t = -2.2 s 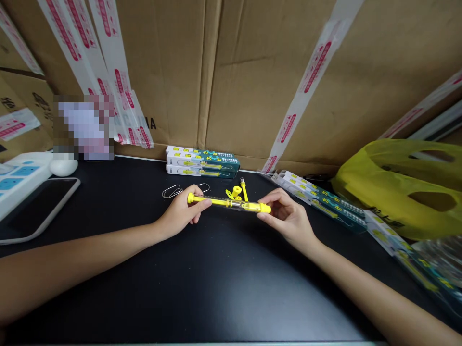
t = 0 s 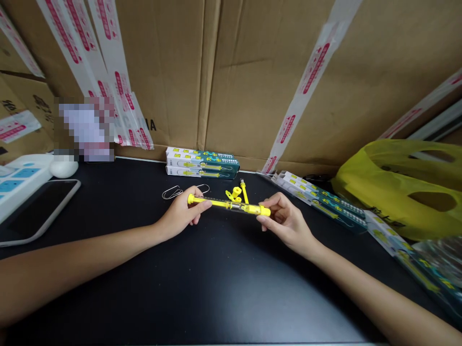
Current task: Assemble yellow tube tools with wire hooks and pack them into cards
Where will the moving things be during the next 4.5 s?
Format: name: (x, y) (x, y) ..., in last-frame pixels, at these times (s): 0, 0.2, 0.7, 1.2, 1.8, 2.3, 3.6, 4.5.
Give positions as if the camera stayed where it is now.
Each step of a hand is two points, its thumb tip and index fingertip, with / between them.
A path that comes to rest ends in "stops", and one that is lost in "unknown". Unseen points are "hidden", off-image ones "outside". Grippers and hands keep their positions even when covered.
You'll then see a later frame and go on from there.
yellow and clear tube spring scale: (229, 205) (229, 205) (228, 204) (228, 205) (228, 205) (227, 206) (228, 206) (206, 215)
left hand: (211, 201)/(201, 203) (211, 201)/(201, 202) (210, 201)/(200, 203) (210, 200)/(201, 202) (211, 200)/(201, 202) (212, 204)/(200, 203) (213, 204)/(200, 203) (218, 217)/(222, 214)
right hand: (259, 217)/(265, 210) (259, 217)/(266, 211) (258, 215)/(263, 208) (257, 217)/(261, 212) (257, 218)/(261, 212) (257, 219)/(262, 212) (257, 221)/(263, 214) (227, 200)/(228, 194)

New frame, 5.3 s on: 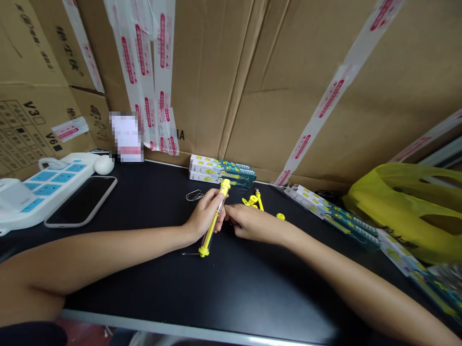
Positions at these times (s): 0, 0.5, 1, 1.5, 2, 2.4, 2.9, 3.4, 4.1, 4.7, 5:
yellow and clear tube spring scale: (215, 218) (217, 232) (215, 239) (216, 242) (215, 238) (213, 239) (212, 241) (213, 243) (216, 236) (215, 233) (213, 231)
U-shaped wire handle: (232, 207) (241, 219) (243, 218) (244, 220) (244, 218) (242, 220) (243, 222) (243, 212) (243, 197) stops
left hand: (225, 194)/(227, 200) (237, 210)/(230, 213) (241, 217)/(234, 222) (243, 219)/(234, 222) (241, 216)/(234, 221) (241, 217)/(234, 223) (245, 221)/(236, 224) (247, 217)/(239, 225) (235, 202)/(235, 216) (233, 203)/(231, 226) (232, 204)/(236, 222)
right hand: (238, 225)/(227, 224) (242, 213)/(241, 212) (244, 213)/(240, 211) (244, 214)/(241, 213) (243, 214)/(241, 214) (245, 215)/(238, 214) (244, 216)/(242, 216) (249, 219)/(242, 217) (239, 207)/(243, 215) (242, 207)/(247, 213) (243, 208)/(248, 213)

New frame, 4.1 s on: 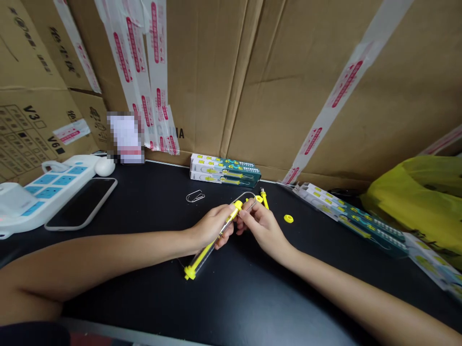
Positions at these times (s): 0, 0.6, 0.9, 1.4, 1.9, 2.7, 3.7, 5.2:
yellow and clear tube spring scale: (214, 240) (213, 237) (212, 236) (211, 235) (214, 240) (224, 235) (266, 204) (271, 201)
U-shaped wire handle: (245, 198) (246, 196) (247, 196) (247, 198) (246, 203) (243, 213) (273, 193) (277, 191)
left hand: (235, 204)/(236, 219) (233, 205)/(230, 230) (233, 206)/(236, 226) (233, 205)/(236, 223) (233, 207)/(238, 230) (245, 212)/(245, 214) (255, 236)/(255, 225) (260, 244)/(252, 247)
right hand: (239, 210)/(244, 218) (241, 210)/(248, 216) (242, 211)/(249, 216) (242, 210)/(247, 217) (243, 217)/(246, 210) (245, 208)/(235, 210) (278, 177)/(264, 186) (283, 178)/(271, 186)

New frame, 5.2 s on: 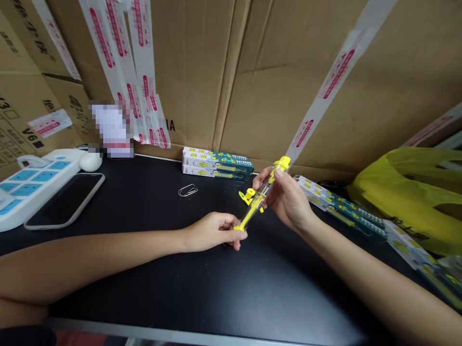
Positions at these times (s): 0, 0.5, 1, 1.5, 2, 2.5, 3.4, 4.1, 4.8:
yellow and clear tube spring scale: (262, 193) (257, 188) (259, 189) (258, 189) (262, 187) (261, 189) (263, 185) (264, 183) (257, 187)
U-shaped wire handle: (269, 183) (263, 177) (267, 179) (266, 178) (271, 173) (269, 175) (273, 178) (274, 175) (266, 174)
left hand: (252, 235)/(243, 239) (249, 227)/(245, 235) (247, 227)/(241, 233) (247, 229)/(241, 224) (246, 229)/(244, 226) (246, 224)/(249, 234) (239, 222)/(227, 218) (237, 217)/(230, 216) (240, 222)/(228, 215)
right hand: (274, 170)/(262, 178) (253, 194)/(244, 191) (250, 195)/(251, 195) (252, 189)/(248, 185) (260, 181)/(256, 174) (258, 184)/(254, 176) (254, 189)/(255, 185) (255, 185)/(258, 185) (253, 184)/(250, 186)

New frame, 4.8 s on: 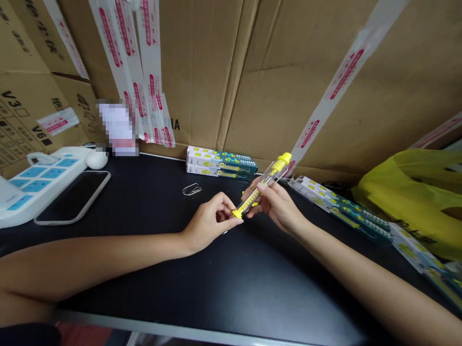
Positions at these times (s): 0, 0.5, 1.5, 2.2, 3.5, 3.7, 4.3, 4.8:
yellow and clear tube spring scale: (262, 186) (280, 181) (257, 200) (250, 193) (242, 188) (241, 208) (238, 212) (247, 221)
U-shaped wire handle: (271, 174) (289, 167) (262, 183) (257, 184) (252, 188) (254, 210) (249, 216) (264, 226)
long white and teal product box: (337, 212) (337, 212) (337, 212) (337, 212) (284, 230) (282, 233) (282, 237) (291, 246)
left hand: (244, 221)/(233, 214) (247, 237)/(241, 233) (252, 254)/(246, 197) (241, 221)/(244, 198) (240, 208)/(233, 204) (237, 225)/(230, 222) (237, 234)/(232, 223) (250, 249)/(236, 232)
right hand: (258, 184)/(255, 185) (278, 167)/(274, 172) (249, 197)/(246, 203) (254, 196)/(251, 207) (282, 238)/(271, 222) (275, 243)/(265, 229) (272, 243)/(261, 225) (262, 255)/(255, 230)

